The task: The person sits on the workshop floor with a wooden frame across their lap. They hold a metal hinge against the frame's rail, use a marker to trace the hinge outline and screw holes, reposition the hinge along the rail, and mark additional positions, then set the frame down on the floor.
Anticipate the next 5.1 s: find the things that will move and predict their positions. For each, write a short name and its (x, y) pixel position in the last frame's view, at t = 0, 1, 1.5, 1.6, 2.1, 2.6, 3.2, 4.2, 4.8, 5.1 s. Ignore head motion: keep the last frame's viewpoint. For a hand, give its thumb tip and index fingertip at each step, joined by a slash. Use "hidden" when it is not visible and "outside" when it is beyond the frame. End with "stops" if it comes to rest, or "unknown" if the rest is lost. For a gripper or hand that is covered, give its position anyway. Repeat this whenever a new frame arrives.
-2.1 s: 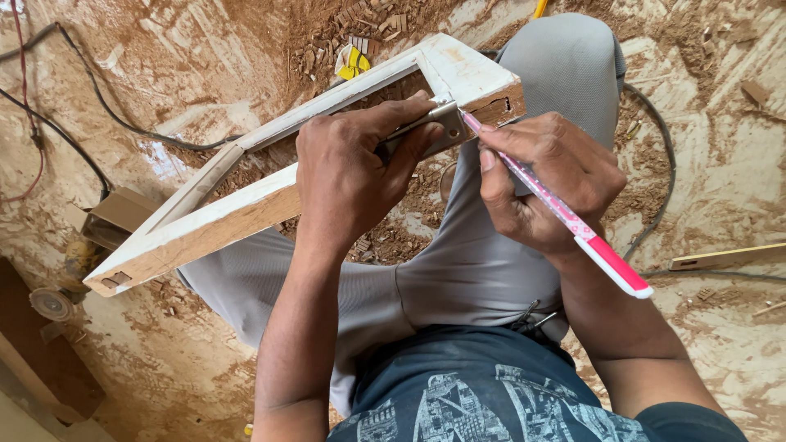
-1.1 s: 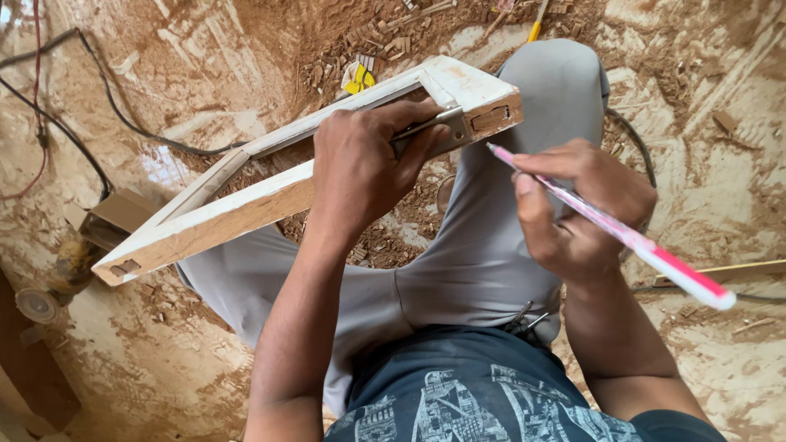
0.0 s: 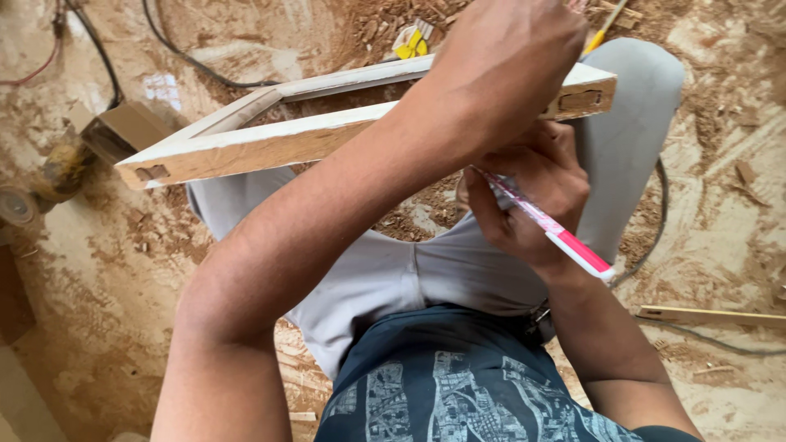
white wooden frame: (362, 117) (355, 108) (359, 100) (360, 101) (365, 92) (347, 85) (319, 137) (304, 154) (307, 139) (307, 134)
metal hinge: hidden hidden hidden hidden (561, 90) (473, 81) (248, 118) (246, 125) (259, 122) (262, 125)
pink and white marker pen: (543, 222) (500, 245) (470, 223) (467, 221) (595, 234) (504, 70) (271, 114) (270, 119) (274, 133) (321, 124)
left hand: (539, 52)/(549, 31) (556, 34)/(559, 33) (583, 28)/(583, 28) (579, 30)/(581, 33) (590, 31)/(586, 27) (459, 55)/(452, 46) (223, 166)/(225, 164) (232, 146)/(251, 149) (226, 132)/(228, 124) (213, 123)/(216, 128)
right hand: (473, 164)/(483, 158) (462, 163)/(467, 160) (441, 151)/(463, 155) (435, 151)/(463, 159) (571, 172)/(570, 164) (483, 66)/(470, 25) (258, 128)/(242, 99) (256, 130)/(242, 106) (255, 135)/(240, 114) (255, 89)/(267, 93)

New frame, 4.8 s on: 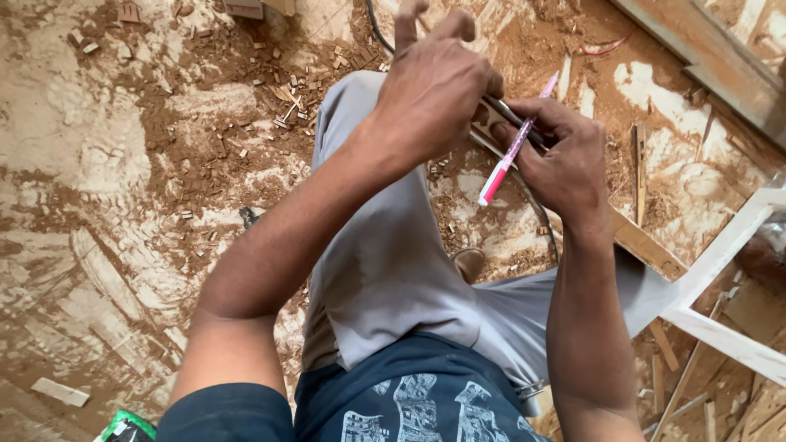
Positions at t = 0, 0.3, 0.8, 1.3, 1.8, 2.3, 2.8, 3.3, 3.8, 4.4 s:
white wooden frame: (547, 169) (545, 166) (545, 164) (526, 161) (526, 152) (533, 157) (541, 156) (543, 154) (542, 158) (533, 154)
metal hinge: (516, 125) (509, 127) (510, 130) (500, 128) (500, 126) (492, 129) (491, 130) (491, 131) (491, 131) (497, 129)
pink and white marker pen: (517, 141) (625, 185) (525, 203) (497, 198) (485, 197) (507, 213) (527, 228) (541, 224) (529, 226) (650, 173)
left hand: (470, 101)/(485, 100) (465, 84)/(467, 91) (474, 88)/(479, 78) (481, 83)/(486, 67) (474, 84)/(481, 74) (460, 94)/(465, 83) (453, 95)/(461, 86) (461, 110)/(459, 88) (454, 103)/(460, 90) (476, 86)/(480, 83)
right hand: (500, 128)/(504, 106) (610, 129)/(579, 127) (502, 160)/(511, 157) (464, 154)/(478, 158) (453, 154)/(466, 153) (483, 170)/(494, 173) (507, 190)/(518, 191) (525, 184)/(536, 186) (518, 185)/(527, 187) (614, 124)/(625, 122)

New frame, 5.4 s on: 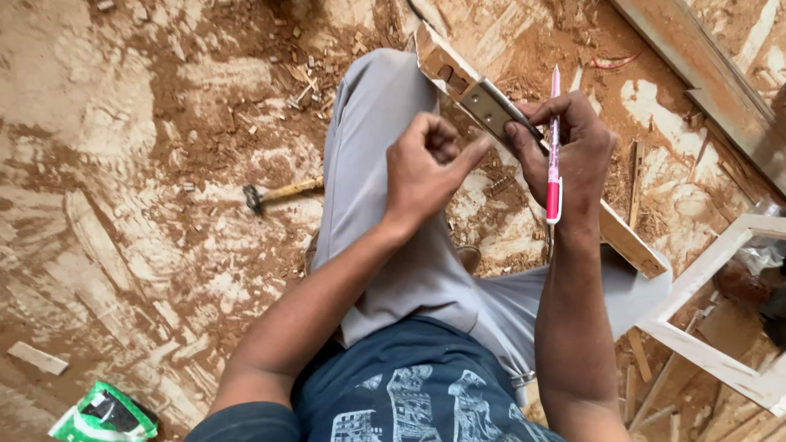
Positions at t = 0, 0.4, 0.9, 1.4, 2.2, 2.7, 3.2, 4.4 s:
white wooden frame: (543, 160) (538, 156) (541, 152) (539, 151) (540, 149) (535, 153) (537, 151) (517, 144)
metal hinge: (501, 117) (500, 111) (507, 109) (504, 112) (509, 109) (500, 106) (502, 104) (741, 311)
pink and white marker pen: (554, 145) (558, 141) (608, 20) (536, 23) (627, 6) (510, 171) (507, 164) (673, 343)
left hand: (492, 136)/(456, 137) (494, 111)/(472, 114) (498, 103)/(472, 110) (497, 109)/(478, 114) (499, 109)/(478, 121) (490, 116)/(471, 109) (486, 113)/(474, 106) (431, 85)/(421, 76)
right hand: (511, 123)/(534, 118) (512, 119)/(531, 118) (512, 58)/(504, 45) (474, 72)/(489, 68) (527, 33)/(533, 32) (481, 128)/(487, 128) (473, 123)/(479, 119) (711, 326)/(701, 314)

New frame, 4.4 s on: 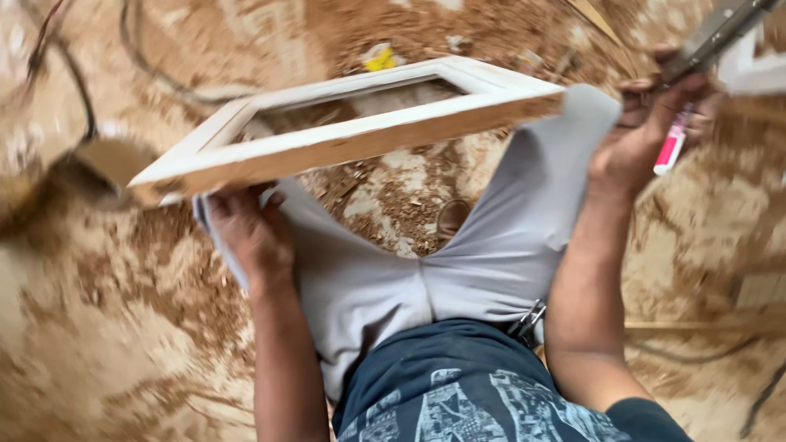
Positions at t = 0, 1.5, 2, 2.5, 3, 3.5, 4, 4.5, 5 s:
white wooden frame: (350, 123) (362, 109) (356, 110) (367, 110) (357, 111) (355, 107) (360, 105) (348, 117) (353, 117)
metal hinge: (715, 39) (508, 294) stops
pink and white marker pen: (675, 138) (375, 177) (382, 140) (283, 126) (290, 109) (323, 110) (418, 140) (547, 129) (542, 124)
left hand: (222, 182)/(224, 172) (253, 153)/(259, 134) (257, 155)/(257, 130) (268, 141)/(261, 119) (266, 135)/(261, 116) (260, 139)/(259, 118) (262, 147)/(254, 125) (219, 169)/(223, 158) (213, 175)/(222, 173)
right hand: (698, 85)/(684, 76) (315, 170)/(314, 164) (324, 146)/(329, 138) (225, 147)/(230, 139) (228, 131)/(242, 127) (266, 126)/(278, 122) (348, 148)/(355, 141) (472, 116)/(481, 111) (473, 118)/(478, 114)

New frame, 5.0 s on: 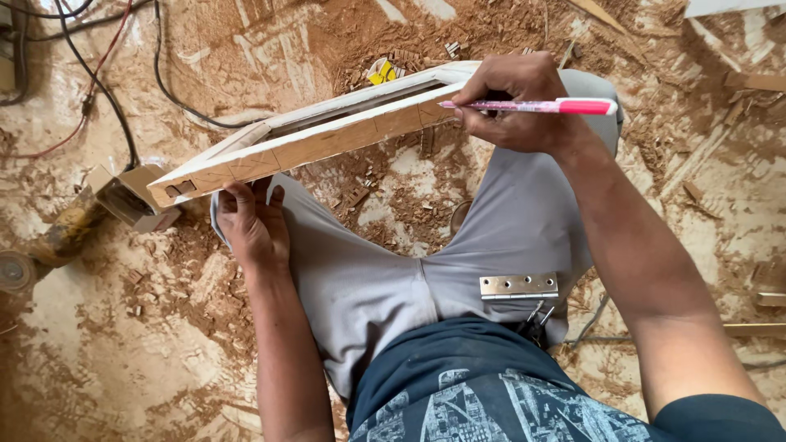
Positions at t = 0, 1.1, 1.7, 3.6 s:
white wooden frame: (354, 123) (354, 128) (364, 139) (512, 87)
metal hinge: (518, 287) (518, 287) (503, 302) hidden
pink and white marker pen: (528, 107) (637, 160) (535, 317) hidden
left hand: (229, 184)/(237, 183) (253, 204)/(241, 185) (298, 195)/(289, 189) (486, 167)/(470, 160)
right hand: (460, 108)/(465, 104) (588, 113)/(581, 104) (499, 316)/(511, 305) unknown

